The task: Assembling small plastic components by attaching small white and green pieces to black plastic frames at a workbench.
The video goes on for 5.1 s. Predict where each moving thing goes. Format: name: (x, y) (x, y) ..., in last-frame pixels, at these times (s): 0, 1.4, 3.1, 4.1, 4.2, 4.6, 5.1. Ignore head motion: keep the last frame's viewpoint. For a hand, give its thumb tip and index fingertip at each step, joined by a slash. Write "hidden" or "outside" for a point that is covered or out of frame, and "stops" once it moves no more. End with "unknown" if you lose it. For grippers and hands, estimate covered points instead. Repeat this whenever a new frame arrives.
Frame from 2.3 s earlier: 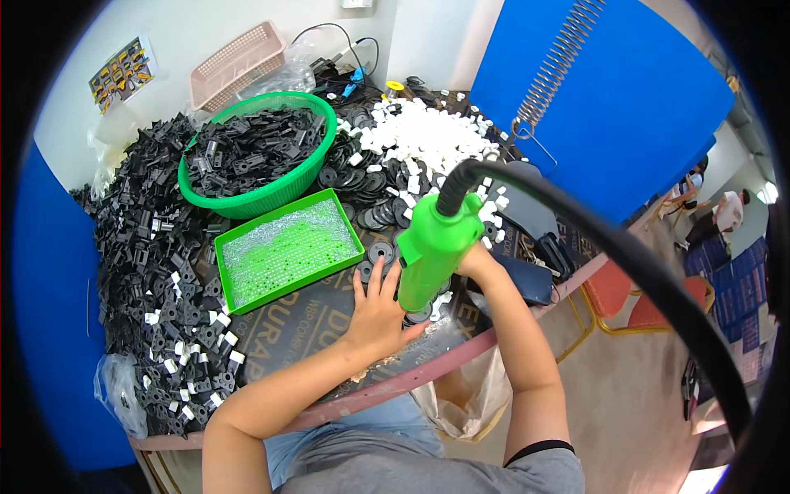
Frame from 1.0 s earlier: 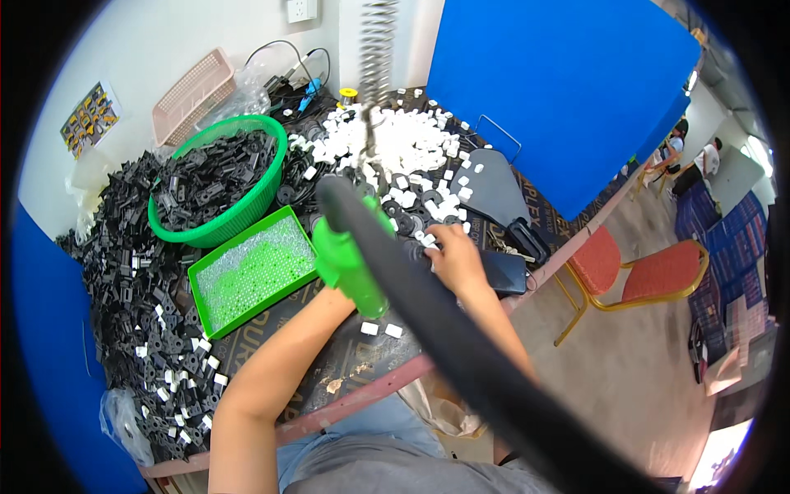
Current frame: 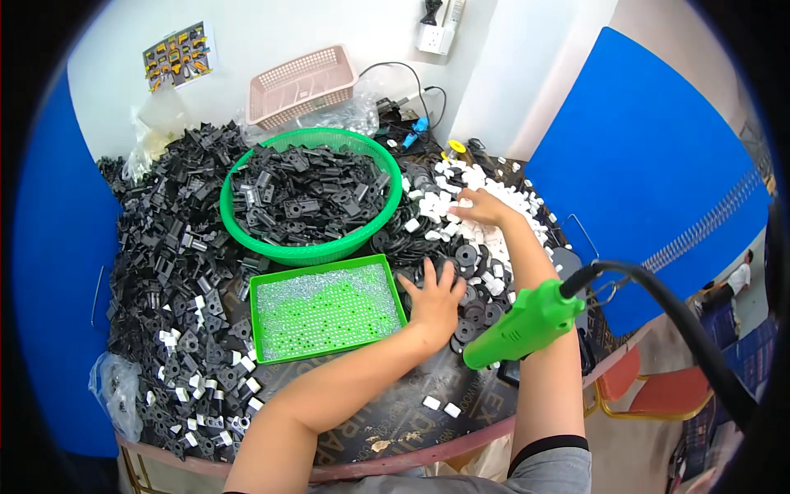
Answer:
black plastic bracket half: hidden hidden hidden hidden hidden (167, 254) (200, 279)
handful of white plastic caps: (464, 207) (494, 362) (481, 384) stops
left hand: (451, 303)/(458, 280) (450, 347)/(467, 339) (432, 404)/(436, 393) (197, 267)/(179, 258) (192, 265)/(184, 258) (175, 256)/(169, 252) (180, 273)/(184, 261)
right hand: (450, 212)/(457, 200) (501, 375)/(505, 363) (527, 372)/(528, 375) (395, 443)/(393, 442) (365, 426)/(363, 425) (313, 221)/(313, 210) (306, 182)/(310, 175)

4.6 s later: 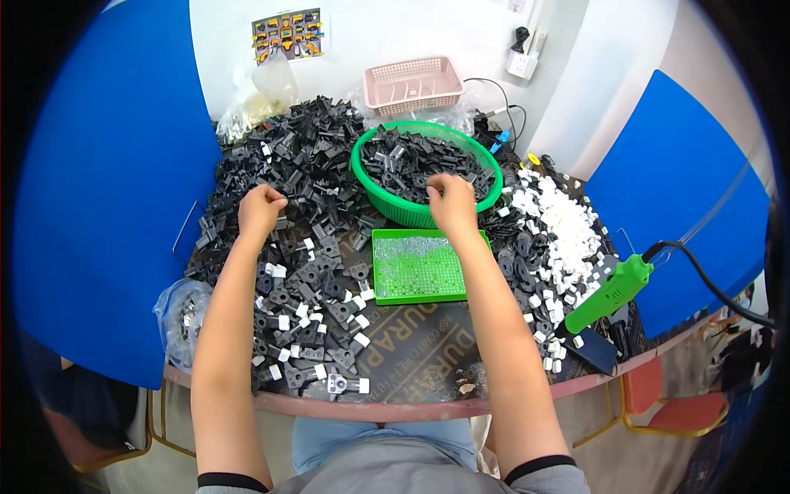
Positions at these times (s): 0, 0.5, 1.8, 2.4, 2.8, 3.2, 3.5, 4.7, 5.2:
black plastic bracket half: (276, 201) (333, 217) (381, 287) (385, 283) (381, 283) (383, 294) (402, 289) (443, 387) (410, 383)
black plastic bracket mating half: hidden (436, 161) (393, 284) (394, 286) (387, 286) (395, 294) (410, 293) (448, 389) (412, 384)
small white plastic cap: hidden hidden hidden hidden hidden hidden hidden (465, 391) (421, 386)
left hand: (286, 204)/(279, 199) (318, 209)/(319, 200) (392, 305)/(385, 268) (394, 308)/(381, 259) (391, 306)/(381, 263) (372, 301)/(373, 282) (373, 296)/(375, 279) (442, 396)/(440, 385) (404, 388)/(407, 371)
right hand: (433, 193)/(434, 184) (432, 161)/(435, 157) (395, 318)/(398, 290) (402, 316)/(399, 288) (400, 311)/(391, 294) (402, 307)/(410, 291) (412, 310)/(414, 302) (463, 402)/(466, 387) (422, 393)/(424, 382)

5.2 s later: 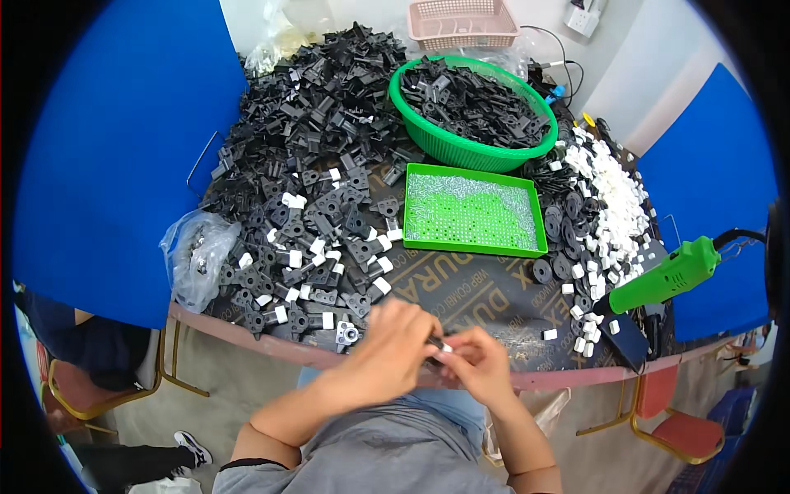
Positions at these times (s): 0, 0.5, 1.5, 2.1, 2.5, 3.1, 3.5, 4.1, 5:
black plastic bracket half: (433, 346) (389, 310) stops
black plastic bracket mating half: (436, 348) (389, 308) stops
small white plastic cap: (446, 350) (410, 301) stops
handful of black plastic brackets: hidden hidden (527, 120) (519, 120) (509, 112) (515, 118) (532, 111) (529, 298) (518, 303)
several black plastic bracket halves: hidden hidden hidden hidden hidden hidden hidden (235, 135) (487, 267)
left hand: (426, 349)/(432, 329) (344, 190)/(356, 168) unknown
right hand: (444, 357)/(449, 344) (472, 203)/(473, 198) (500, 130)/(512, 123) (503, 121)/(505, 124) (505, 118)/(505, 122) (504, 120)/(505, 122) (529, 115)/(535, 104) (523, 302)/(524, 277) (529, 300)/(535, 292)

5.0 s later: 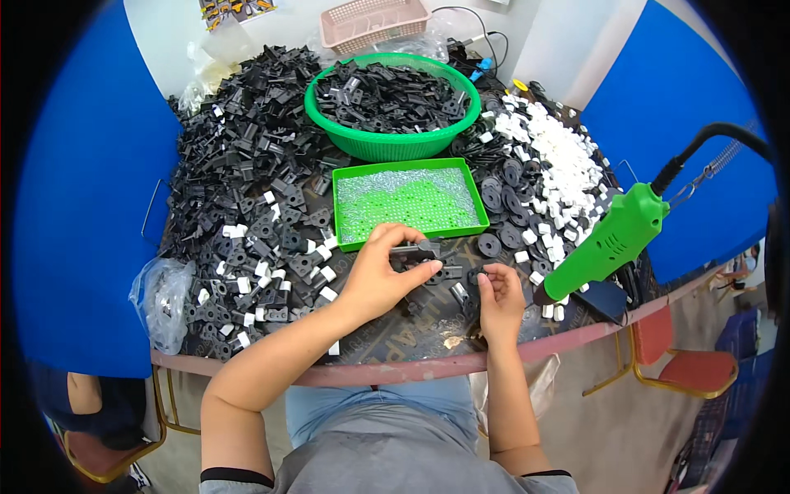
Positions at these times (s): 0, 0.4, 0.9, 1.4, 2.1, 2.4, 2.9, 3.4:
several black plastic bracket halves: (413, 256) (427, 264) (411, 278) stops
black plastic frame piece: hidden hidden hidden (419, 315) (416, 326) (414, 324) (425, 347) (428, 360)
black plastic frame mating piece: hidden hidden (481, 272) (435, 318) (426, 329) (428, 325) (442, 345) (442, 358)
left hand: (434, 269)/(418, 240) (436, 276)/(427, 244) (381, 296)/(381, 266) (425, 333)/(417, 284) (431, 343)/(419, 297) (417, 336)/(414, 307) (428, 356)/(418, 332) (437, 368)/(435, 346)
right hand: (483, 278)/(488, 269) (490, 278)/(493, 263) (472, 286)/(493, 258) (432, 335)/(440, 305) (441, 343)/(434, 325) (442, 341)/(443, 323) (447, 348)/(457, 335) (440, 360)/(446, 350)

